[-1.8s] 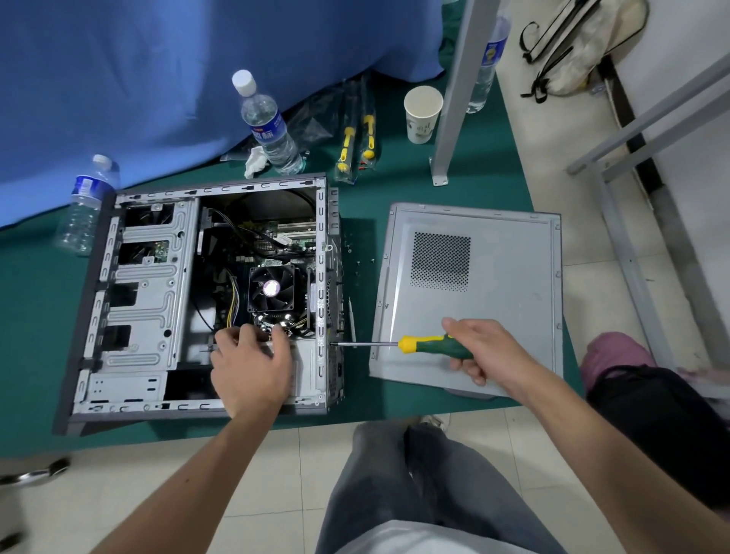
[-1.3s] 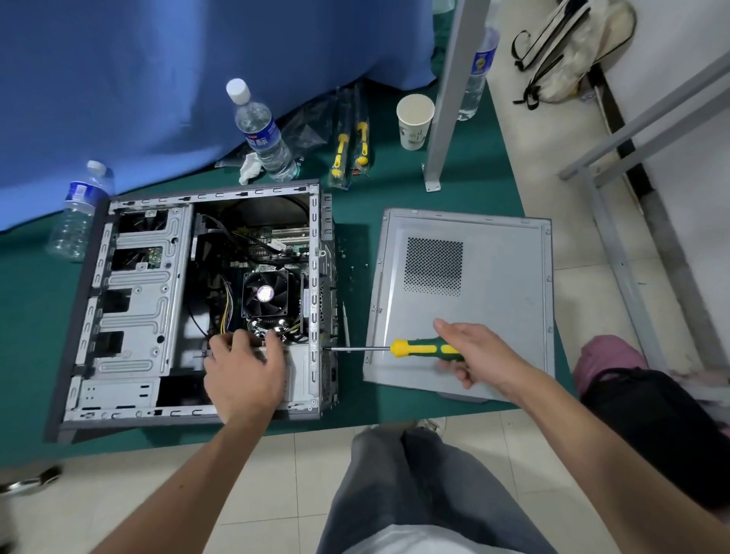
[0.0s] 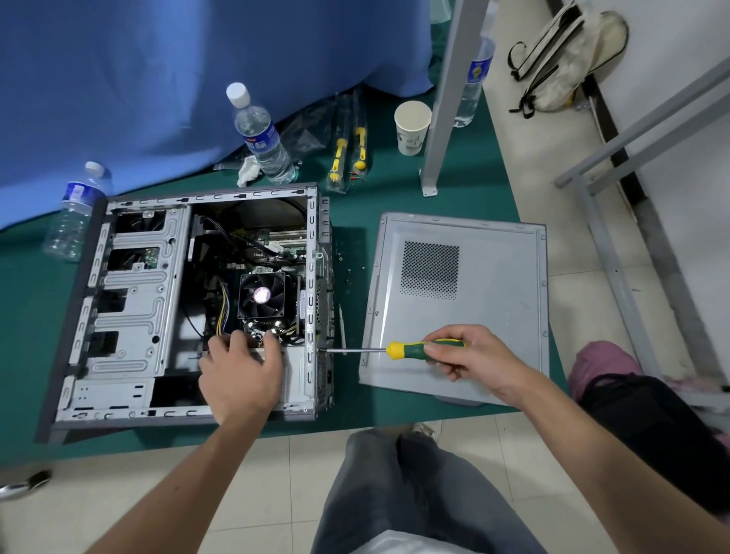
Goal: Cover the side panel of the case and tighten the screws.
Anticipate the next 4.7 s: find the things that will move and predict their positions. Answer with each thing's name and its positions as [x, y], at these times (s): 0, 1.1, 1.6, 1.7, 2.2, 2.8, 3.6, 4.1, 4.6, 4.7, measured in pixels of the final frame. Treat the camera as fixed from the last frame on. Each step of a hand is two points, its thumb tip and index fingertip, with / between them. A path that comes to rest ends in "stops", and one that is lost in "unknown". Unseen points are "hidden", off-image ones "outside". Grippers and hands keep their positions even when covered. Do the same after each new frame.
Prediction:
green and yellow screwdriver: [396, 351] [372, 251] [380, 263] [386, 278] [390, 335] [378, 382] [414, 411] [414, 402] [405, 400] [414, 391]
small metal screw: hidden hidden hidden hidden hidden [344, 393] [287, 386] [296, 387] [306, 378] [317, 373]
left hand: [267, 334]/[248, 350] [265, 334]/[271, 355] [265, 333]/[273, 354] [265, 331]/[273, 353] [309, 353]/[310, 340] [338, 402]/[345, 395] [290, 401]/[285, 379] [294, 390]/[294, 390] [303, 384]/[304, 378] [312, 379]/[311, 372]
right hand: [425, 348]/[422, 347] [359, 264]/[368, 270] [369, 280]/[369, 284] [370, 302]/[370, 302] [356, 356]/[351, 359] [347, 390]/[351, 419] [399, 411]/[434, 426] [413, 406]/[440, 414] [417, 422]/[414, 393] [429, 406]/[434, 385]

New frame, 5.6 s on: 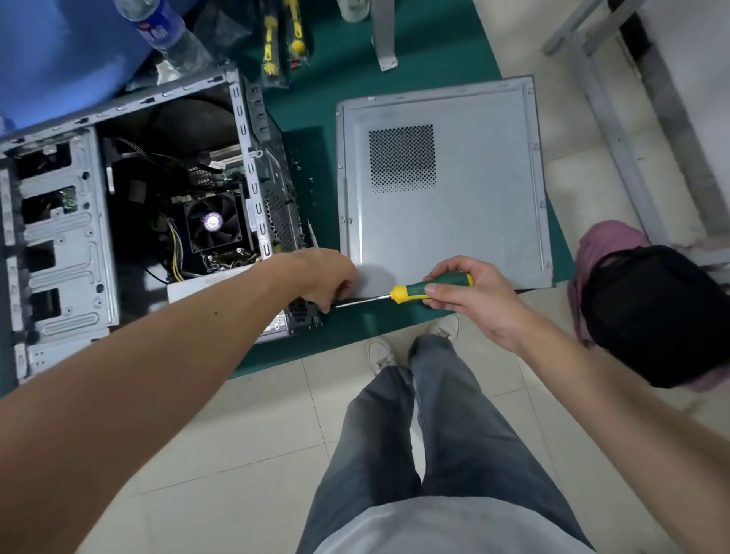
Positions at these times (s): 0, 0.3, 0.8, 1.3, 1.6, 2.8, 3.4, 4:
green and yellow screwdriver: [400, 294] [391, 302] [385, 310] [382, 300] stops
left hand: [326, 307]/[341, 296] [321, 313]/[334, 306] [317, 308]/[333, 311] [274, 253]/[264, 233] [263, 259]/[248, 253] [265, 260]/[255, 264] stops
right hand: [427, 292]/[431, 279] [414, 301]/[419, 290] [407, 307]/[411, 299] [402, 277]/[409, 284] [407, 272]/[416, 288] [407, 284]/[411, 283] [409, 281]/[420, 301] [409, 283]/[410, 283]

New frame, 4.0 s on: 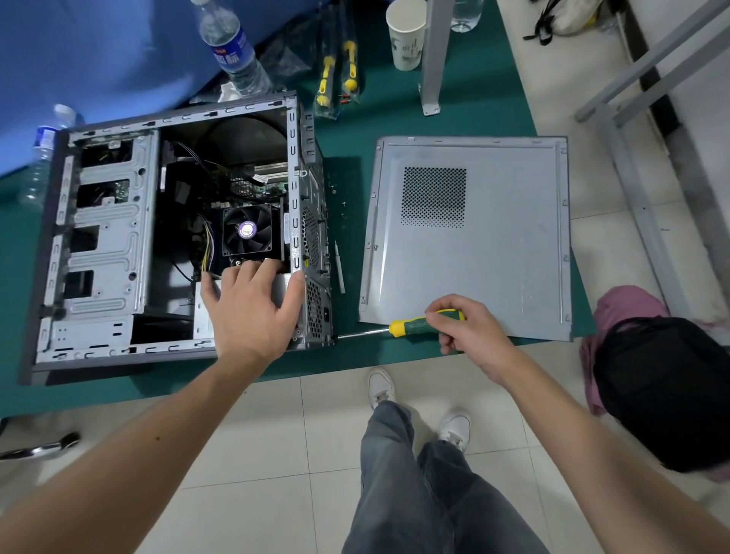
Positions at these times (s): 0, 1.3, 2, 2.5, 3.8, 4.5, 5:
right hand: [428, 315]/[429, 316] [426, 306]/[431, 316] [427, 313]/[429, 311] [430, 324]/[430, 315] [423, 309]/[427, 319] [428, 317]/[428, 340] [423, 309]/[425, 333]

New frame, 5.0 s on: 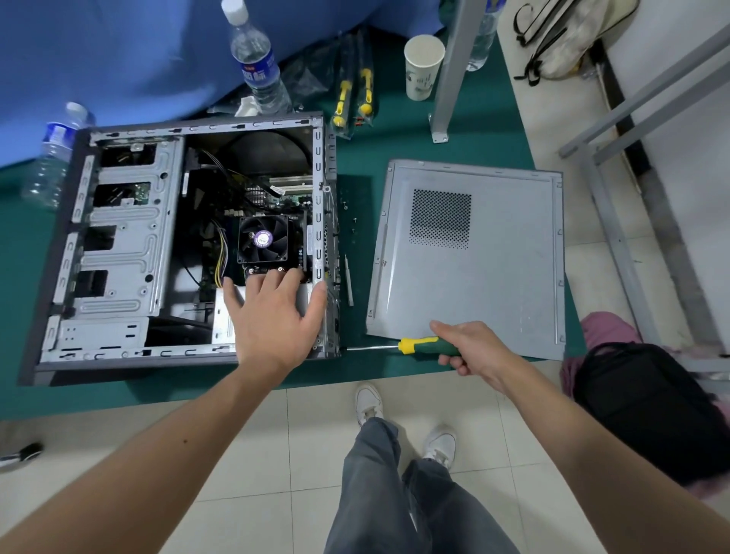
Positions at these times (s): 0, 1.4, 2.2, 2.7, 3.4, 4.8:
green and yellow screwdriver: [406, 346] [365, 207] [389, 238] [413, 252] [430, 263] [542, 322]
small metal screw: hidden hidden hidden hidden [379, 304] [336, 267]
left hand: [317, 281]/[301, 289] [313, 231]/[286, 274] [312, 229]/[288, 270] [366, 290]/[372, 262] [373, 311]/[384, 306] [338, 297]/[334, 264]
right hand: [431, 323]/[431, 347] [354, 220]/[361, 226] [372, 257]/[368, 258] [376, 272]/[380, 290] [388, 307]/[386, 322] [522, 324]/[576, 341]

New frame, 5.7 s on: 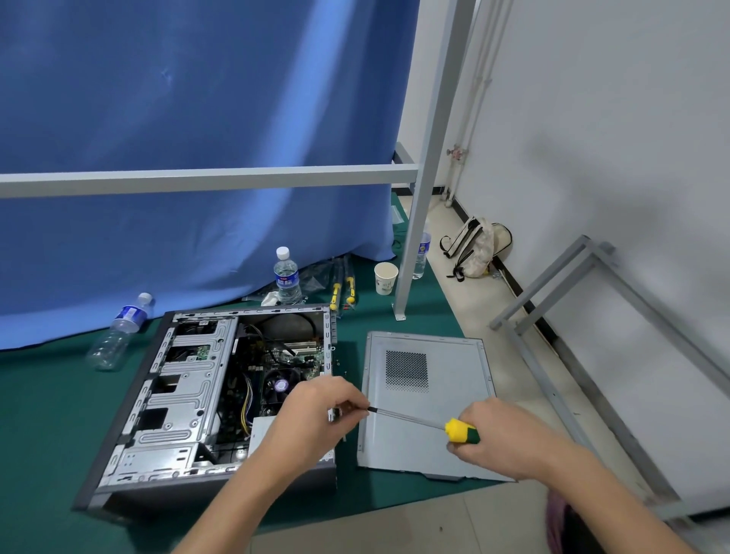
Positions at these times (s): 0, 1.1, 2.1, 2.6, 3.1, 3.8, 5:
green and yellow screwdriver: [456, 431] [439, 443] [412, 442] [401, 450] [399, 452] [397, 458] [399, 449]
small metal screw: [370, 409] [372, 452] [354, 444] [345, 453] stops
left hand: [363, 410]/[370, 408] [367, 460]/[369, 451] [350, 443]/[359, 435] [343, 449]/[352, 442] [339, 448]/[347, 446] [306, 413]/[294, 409] [311, 412]/[299, 431]
right hand: [453, 437]/[483, 441] [465, 428]/[467, 431] [443, 433]/[438, 428] [434, 442]/[426, 438] [433, 447]/[424, 442] [425, 443]/[420, 459] [418, 434]/[419, 446]

